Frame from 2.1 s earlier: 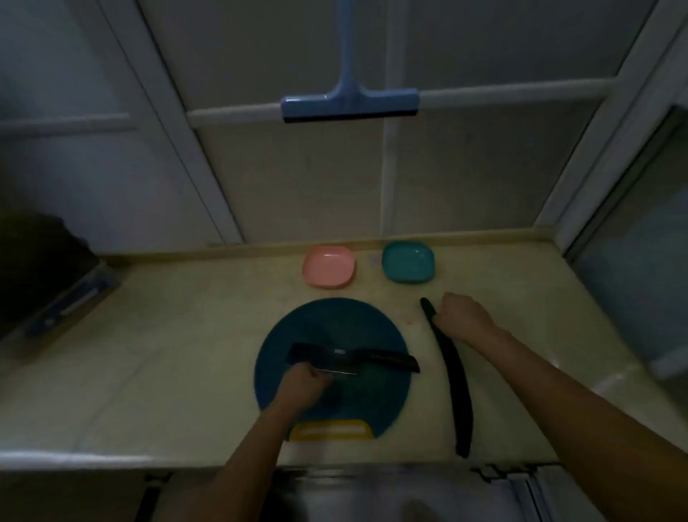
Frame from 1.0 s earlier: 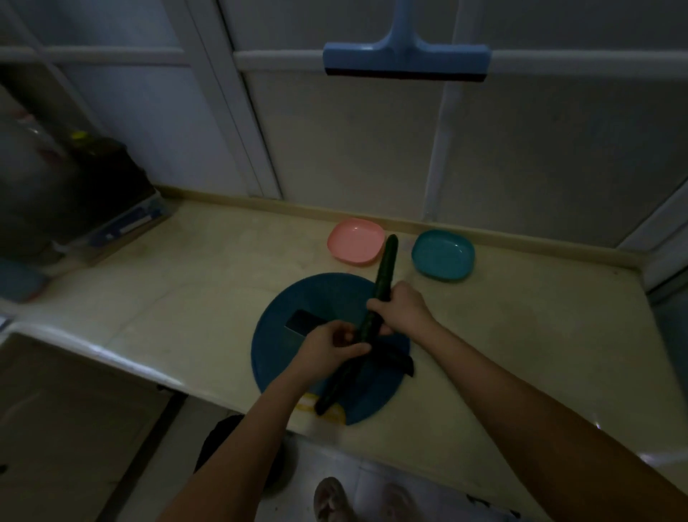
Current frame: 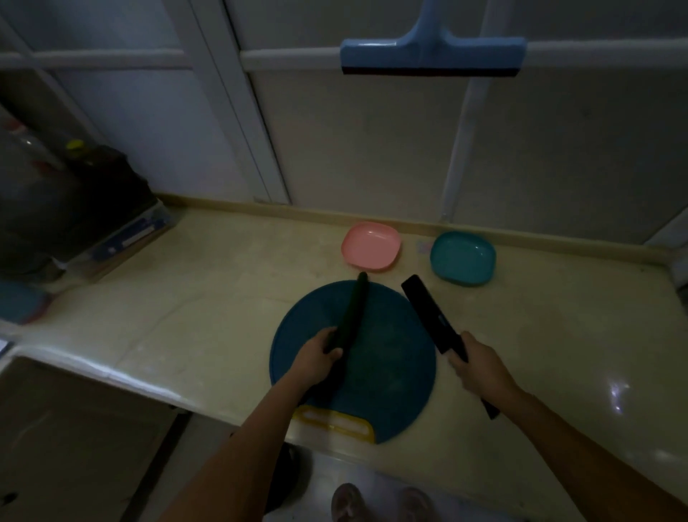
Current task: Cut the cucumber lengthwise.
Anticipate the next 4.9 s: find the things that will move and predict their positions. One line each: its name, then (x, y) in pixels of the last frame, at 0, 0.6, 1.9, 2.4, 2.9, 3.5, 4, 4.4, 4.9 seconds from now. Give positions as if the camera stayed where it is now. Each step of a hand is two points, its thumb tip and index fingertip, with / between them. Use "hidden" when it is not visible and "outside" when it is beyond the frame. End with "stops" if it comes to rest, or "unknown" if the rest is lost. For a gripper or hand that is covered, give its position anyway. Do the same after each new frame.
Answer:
black kitchen cleaver: (441, 328) (436, 323) (387, 297) (365, 300) (354, 305) (346, 307) (364, 314) (428, 329) (435, 320)
long green cucumber: (342, 339) (346, 342) (358, 342) (317, 369) (332, 358) (329, 359) (323, 367) (336, 365) (332, 327)
small cucumber end piece: hidden hidden hidden hidden hidden hidden (365, 297) (398, 299) (427, 279)
left hand: (339, 350)/(335, 327) (309, 374)/(294, 348) (348, 319)/(303, 301) (328, 345)/(328, 308) (336, 331)/(332, 306) (336, 331)/(333, 307) (335, 330)/(333, 305) (358, 320)/(358, 295) (374, 332)/(395, 318)
right hand: (448, 352)/(453, 356) (449, 347)/(450, 352) (406, 313)/(417, 327) (384, 317)/(395, 324) (374, 322)/(385, 321) (366, 327)/(375, 327) (378, 334)/(388, 343) (438, 346)/(443, 361) (449, 342)/(457, 357)

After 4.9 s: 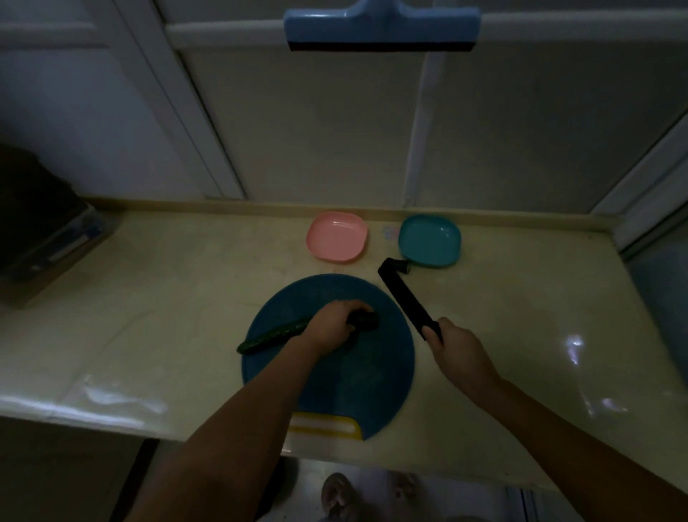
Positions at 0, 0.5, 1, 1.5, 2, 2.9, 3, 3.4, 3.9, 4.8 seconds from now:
black kitchen cleaver: (413, 309) (386, 311) (380, 337) (391, 346) (389, 344) (388, 342) (385, 344) (383, 346) (375, 339) (384, 335)
left hand: (350, 326)/(370, 309) (341, 332)/(332, 320) (341, 336)/(323, 320) (347, 333)/(326, 323) (346, 332)/(323, 319) (345, 331)/(322, 323) (345, 332)/(322, 323) (345, 333)/(322, 322) (344, 334)/(323, 320) (282, 342)/(274, 325)
right hand: (426, 328)/(435, 341) (408, 325)/(423, 330) (403, 348)/(421, 350) (407, 349)/(423, 355) (410, 359)/(424, 353) (410, 358)/(421, 352) (400, 348)/(411, 344) (399, 362)/(411, 353) (395, 351)/(408, 344) (409, 340)/(418, 336)

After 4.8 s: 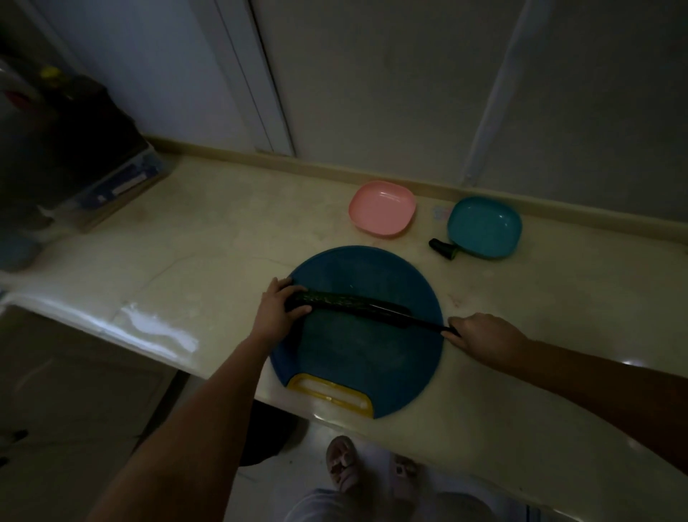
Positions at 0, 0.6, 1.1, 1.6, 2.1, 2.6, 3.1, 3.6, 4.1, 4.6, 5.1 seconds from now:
black kitchen cleaver: (414, 320) (465, 342) (424, 310) (374, 285) (364, 287) (352, 288) (351, 289) (357, 282) (359, 284) (354, 288) (354, 288)
left hand: (309, 307)/(304, 289) (287, 295)/(284, 293) (292, 286)/(290, 285) (302, 277)/(302, 273) (292, 269)/(297, 266) (293, 271)/(297, 268) (293, 269)/(295, 265) (296, 269)/(297, 266) (296, 266)/(296, 264) stops
right hand: (441, 330)/(451, 328) (492, 353)/(500, 346) (451, 333)/(464, 345) (389, 300)/(402, 313) (382, 297)/(395, 298) (370, 296)/(381, 292) (375, 316)/(387, 311) (373, 294)/(385, 302) (375, 294)/(386, 298) (371, 302)/(380, 298) (373, 297)/(384, 299)

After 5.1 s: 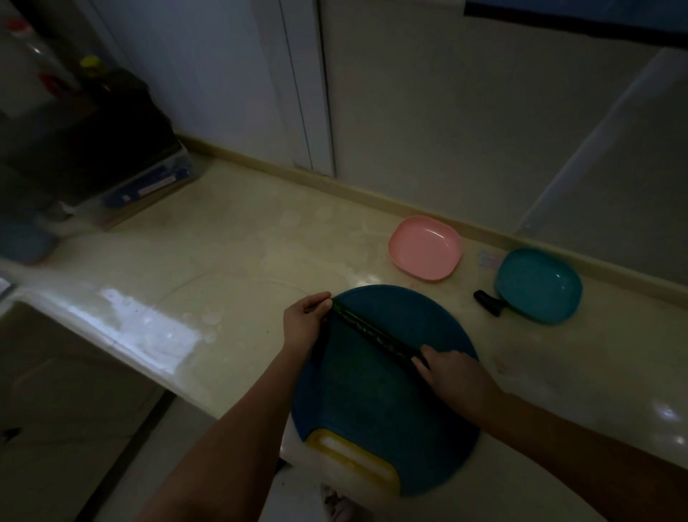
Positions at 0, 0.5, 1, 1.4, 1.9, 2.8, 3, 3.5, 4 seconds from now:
black kitchen cleaver: (390, 338) (389, 338) (388, 340) (386, 340) (388, 336) (374, 333) (374, 334) (381, 341) (407, 356)
right hand: (413, 354)/(422, 355) (413, 356)/(423, 356) (412, 357)/(422, 360) (407, 353)/(421, 359) (405, 349)/(421, 338) (419, 370)/(395, 327) (415, 374)/(394, 330) (416, 377)/(400, 333) (448, 401)/(428, 355)

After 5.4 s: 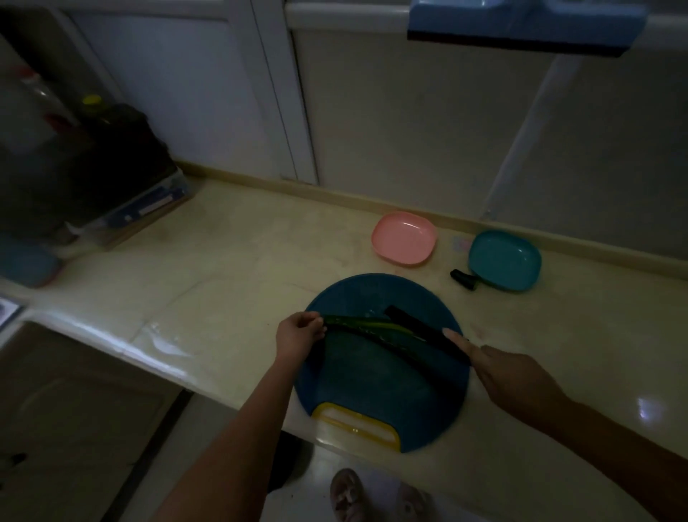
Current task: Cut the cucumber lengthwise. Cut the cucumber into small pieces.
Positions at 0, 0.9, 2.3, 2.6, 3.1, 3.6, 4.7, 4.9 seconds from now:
black kitchen cleaver: (428, 333) (339, 313) (352, 313) (388, 311) (432, 319) (460, 324) (460, 295) (465, 302)
long green cucumber: (376, 327) (380, 336) (384, 317) (384, 317) (384, 317) (384, 317) (394, 320) (393, 326)
lengthwise cucumber half: hidden hidden (361, 336) (383, 344) (407, 381) (427, 365) (436, 350) (436, 350)
left hand: (319, 322)/(318, 319) (344, 320)/(338, 331) (342, 330)/(339, 334) (342, 323)/(341, 334) (333, 342)/(331, 354) (383, 370)/(384, 333) (395, 323)/(405, 301) (396, 320)/(403, 311)
right hand: (473, 360)/(457, 320) (371, 324)/(348, 295) (392, 317)/(361, 292) (420, 322)/(404, 287) (458, 334)/(447, 298) (486, 342)/(477, 302) (478, 313)/(476, 309) (482, 319)/(481, 313)

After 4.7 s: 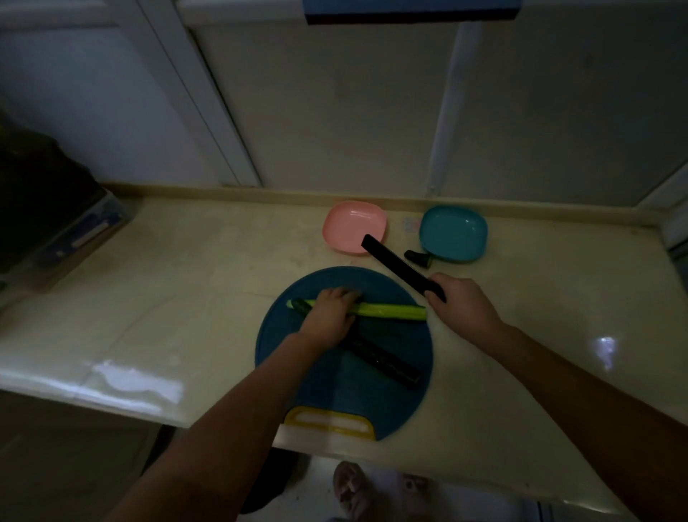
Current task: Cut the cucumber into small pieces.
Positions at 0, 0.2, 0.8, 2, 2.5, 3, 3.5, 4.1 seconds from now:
black kitchen cleaver: (411, 276) (418, 281) (421, 302) (428, 323) (400, 302) stops
long green cucumber: (360, 309) (360, 315) (357, 324) (340, 325) (330, 334) stops
left hand: (354, 314)/(362, 291) (355, 310)/(362, 301) (375, 331)/(371, 317) (389, 328)/(402, 307) (390, 320)/(392, 305) stops
right hand: (429, 291)/(429, 287) (435, 295)/(434, 290) (439, 318)/(438, 312) (436, 343)/(437, 311) (409, 326)/(412, 294) (412, 323)/(413, 292) (415, 320)/(417, 289) (411, 326)/(412, 293)

